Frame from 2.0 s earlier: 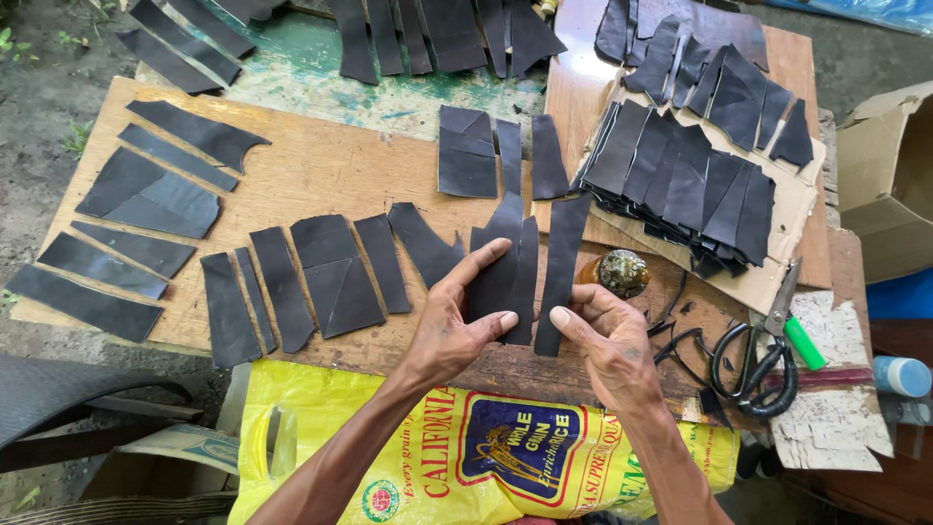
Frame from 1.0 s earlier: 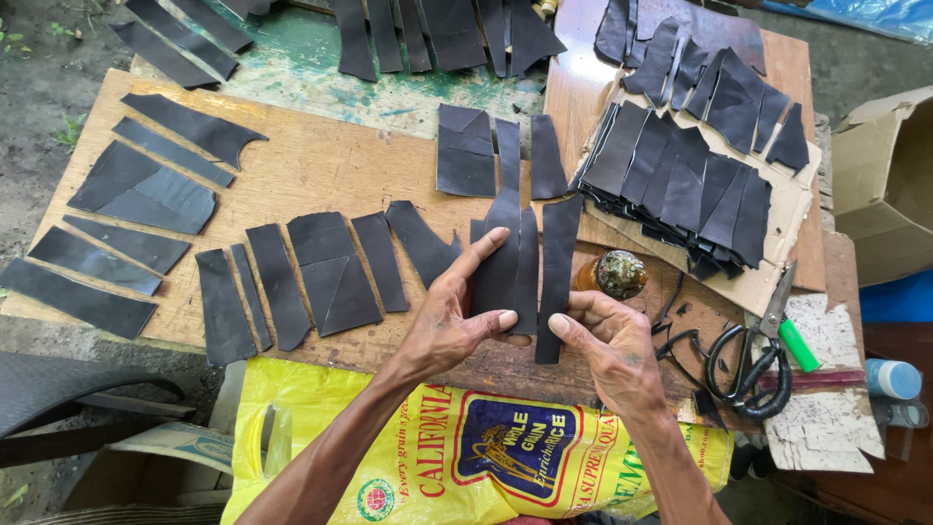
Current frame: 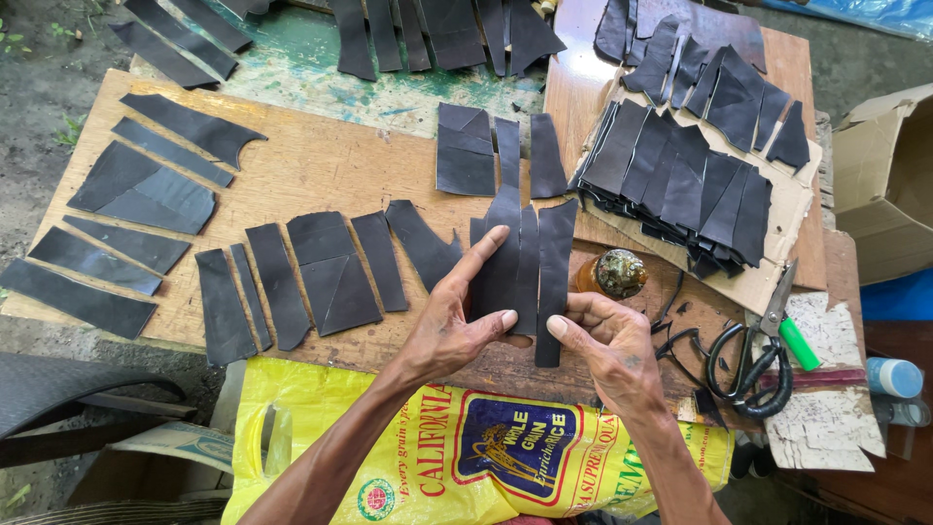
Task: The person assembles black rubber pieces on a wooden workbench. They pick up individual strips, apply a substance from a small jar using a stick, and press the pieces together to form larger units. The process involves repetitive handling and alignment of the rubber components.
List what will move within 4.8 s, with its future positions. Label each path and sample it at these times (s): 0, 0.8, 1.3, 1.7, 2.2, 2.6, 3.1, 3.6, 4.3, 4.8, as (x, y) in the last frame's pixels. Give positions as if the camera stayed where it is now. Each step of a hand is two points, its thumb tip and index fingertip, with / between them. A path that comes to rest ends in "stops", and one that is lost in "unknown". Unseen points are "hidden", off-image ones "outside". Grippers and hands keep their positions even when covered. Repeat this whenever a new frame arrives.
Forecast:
black rubber panel of joined strips: (504, 268) (501, 267) (501, 267) (496, 269) (495, 269) (505, 269) (507, 270) (508, 269) (511, 288) (507, 289)
long narrow black rubber strip: (553, 281) (552, 281) (555, 280) (553, 277) (555, 278) (548, 290) (562, 291) (560, 292) (562, 302) (561, 309)
left hand: (515, 318)/(506, 229) (521, 329)/(499, 227) (520, 327)/(500, 227) (520, 325)/(494, 228) (522, 322)/(490, 231) (541, 326)/(506, 231) (535, 321)/(516, 238) (528, 317)/(515, 241) (527, 333)/(531, 274) (530, 327)/(530, 262)
right hand: (556, 325)/(549, 302) (555, 325)/(549, 303) (554, 324)/(549, 304) (550, 326)/(546, 305) (545, 329)/(546, 309) (549, 329)/(578, 279) (555, 321)/(563, 273) (553, 324)/(560, 273) (555, 339)/(563, 283) (554, 340)/(566, 289)

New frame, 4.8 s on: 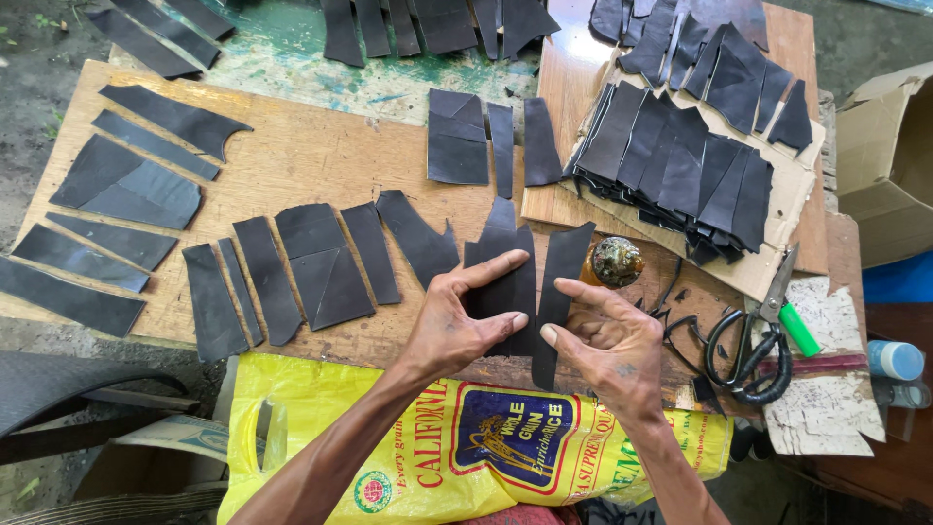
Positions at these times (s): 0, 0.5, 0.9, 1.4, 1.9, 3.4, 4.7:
black rubber panel of joined strips: (500, 283) (500, 290) (498, 296) (500, 296) (502, 294) (506, 306) (506, 318)
long narrow black rubber strip: (555, 302) (551, 309) (552, 312) (550, 313) (552, 312) (555, 333) (546, 347)
left hand: (524, 321)/(523, 254) (524, 328)/(526, 265) (525, 319)/(523, 271) (526, 323)/(527, 271) (527, 321)/(528, 269) (530, 322)/(533, 272) (529, 321)/(531, 282)

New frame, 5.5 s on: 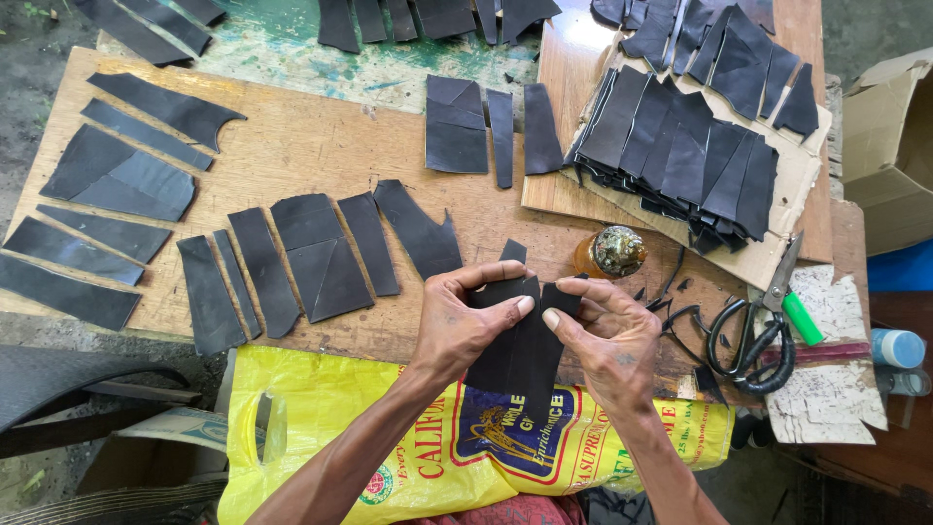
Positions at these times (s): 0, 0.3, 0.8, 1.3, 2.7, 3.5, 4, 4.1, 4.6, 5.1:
black rubber panel of joined strips: (503, 324) (504, 324) (505, 329) (504, 333) (501, 325) (495, 318) (493, 306) (490, 302) (427, 234) (392, 155)
long narrow black rubber strip: (545, 347) (544, 348) (543, 350) (547, 352) (536, 343) (531, 328) (533, 312) (526, 309) hidden hidden
rectangular patched black rubber piece: (455, 124) (455, 124) (455, 124) (455, 124) (455, 124) (455, 124) (455, 124) (455, 124) (455, 124) (447, 98)
left hand: (531, 302)/(527, 272) (530, 303)/(526, 275) (530, 308)/(515, 270) (529, 304)/(509, 270) (516, 293)/(492, 256) (512, 285)/(500, 252) (504, 292)/(489, 270) (509, 292)/(503, 281) (449, 255)/(441, 228) (398, 154)/(403, 147)
right hand: (551, 317)/(561, 284) (552, 319)/(560, 286) (553, 306)/(560, 274) (554, 304)/(561, 279) (552, 302)/(540, 277) (517, 322)/(511, 317) (514, 328)/(504, 329) (509, 330)/(499, 336) (479, 280)/(473, 287) (455, 168)/(446, 103)

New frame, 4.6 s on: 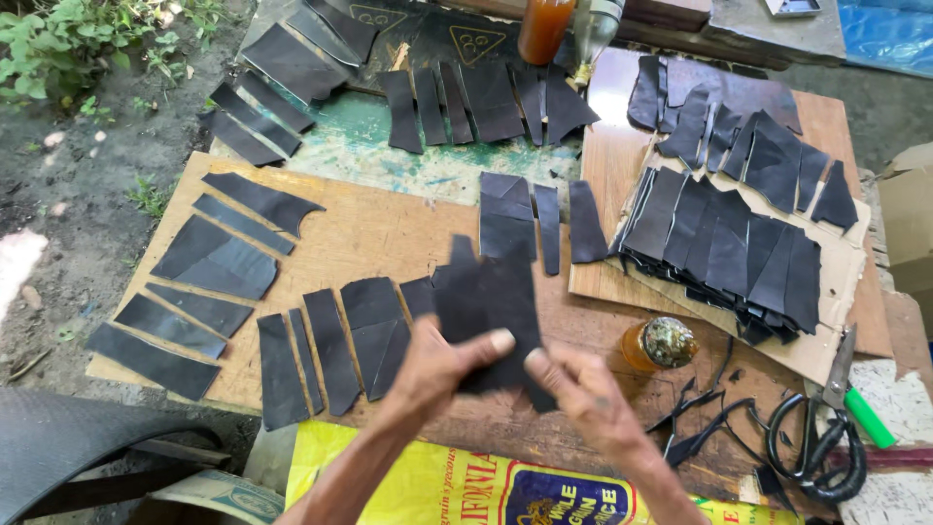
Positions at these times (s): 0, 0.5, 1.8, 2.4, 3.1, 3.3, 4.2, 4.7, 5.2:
black rubber panel of joined strips: (484, 315) (454, 242) (516, 354) (533, 344) (541, 339) (541, 341) (540, 340) (539, 341) (546, 338)
rectangular patched black rubber piece: (506, 213) (504, 194) (640, 387) (642, 357) (642, 346) stops
left hand: (506, 338)/(497, 311) (460, 242)/(463, 234) (509, 391)/(510, 362) (555, 414)/(536, 358) (570, 404)/(549, 352) (569, 404)/(546, 352) (569, 403)/(550, 355) (575, 399)/(552, 358) (577, 389)/(556, 348)
right hand: (532, 361)/(525, 366) (508, 253)/(503, 198) (628, 425)/(627, 393) (610, 404)/(620, 372) (610, 394)/(618, 370) (609, 392)/(619, 369) (604, 393)/(619, 368) (597, 398)/(616, 369) (600, 398)/(620, 359)

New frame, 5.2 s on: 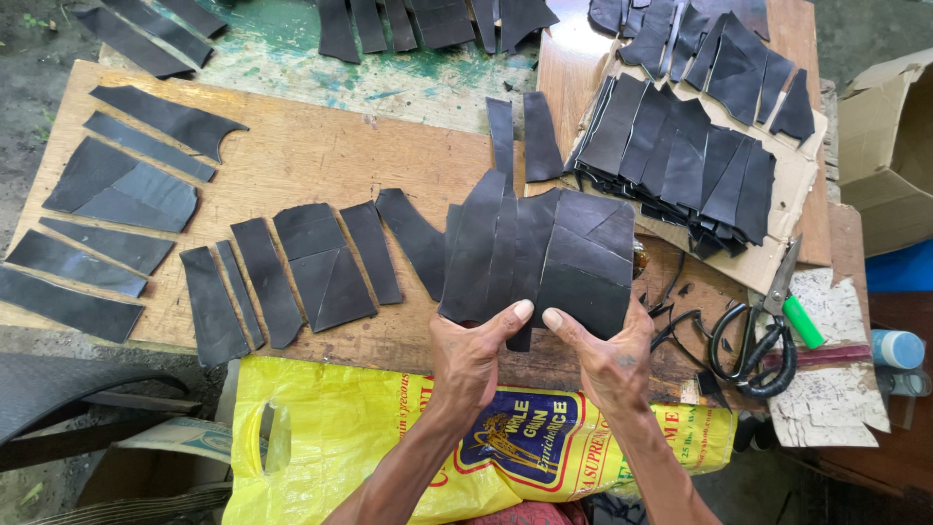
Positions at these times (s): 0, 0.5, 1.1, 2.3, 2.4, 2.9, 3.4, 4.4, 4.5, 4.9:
black rubber panel of joined strips: (493, 260) (492, 262) (485, 251) (485, 259) (486, 259) (478, 290) (468, 315) (479, 292) (484, 291) (483, 283)
rectangular patched black rubber piece: (586, 264) (590, 265) (588, 266) (578, 279) (579, 278) (585, 280) (573, 295) (576, 285) (581, 285) (570, 284)
left hand: (525, 310)/(504, 270) (531, 314)/(506, 273) (522, 305)/(498, 260) (516, 299)/(490, 264) (516, 298)/(491, 262) (392, 253)/(449, 222) (469, 284)/(509, 255) (471, 306)/(495, 279) (482, 308)/(500, 293) (520, 323)/(510, 281)
right hand: (548, 317)/(569, 277) (557, 316)/(584, 276) (556, 301)/(565, 267) (542, 305)/(557, 267) (542, 304)/(557, 268) (549, 331)/(562, 287) (539, 344)/(550, 286) (540, 327)/(549, 269) (544, 323)/(554, 268) (537, 316)/(552, 264)

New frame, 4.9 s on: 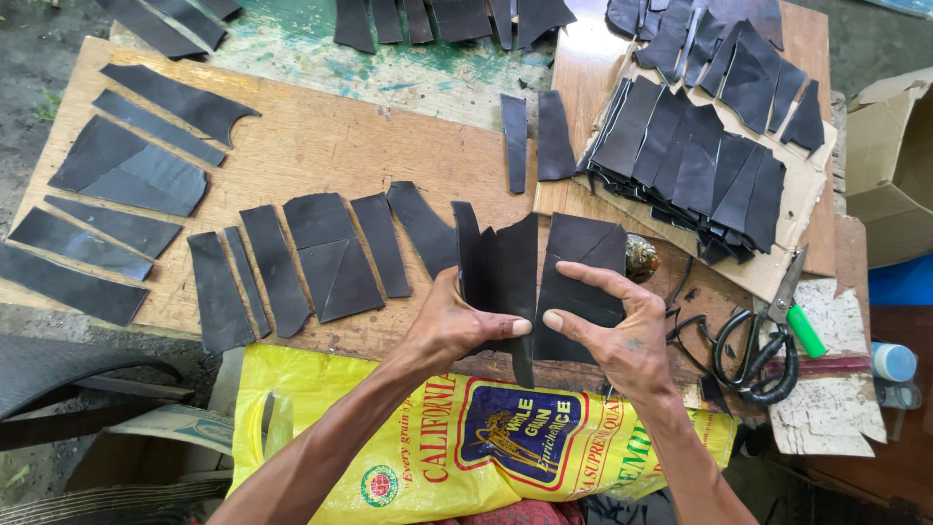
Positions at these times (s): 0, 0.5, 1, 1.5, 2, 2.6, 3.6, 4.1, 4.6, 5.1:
black rubber panel of joined strips: (493, 284) (495, 285) (500, 287) (496, 285) (501, 296) (506, 305) (502, 304) (496, 320) (491, 326) (486, 332)
rectangular patched black rubber piece: (580, 289) (578, 297) (580, 295) (579, 295) (588, 303) (586, 320) (581, 321) stops
left hand: (529, 325)/(518, 283) (533, 325)/(523, 286) (528, 312)/(519, 284) (526, 312)/(517, 286) (521, 322)/(516, 295) (533, 327)/(512, 292) (531, 322)/(510, 293) (499, 286)/(504, 222) (521, 324)/(558, 274) (522, 319)/(541, 287)
right hand: (546, 319)/(562, 268) (545, 322)/(561, 275) (548, 320)/(564, 272) (545, 323)/(561, 273) (562, 330)/(569, 288) (564, 335)/(567, 302) (552, 325)/(559, 300) (560, 336)/(564, 306) (555, 334)/(560, 296) (551, 327)/(556, 296)

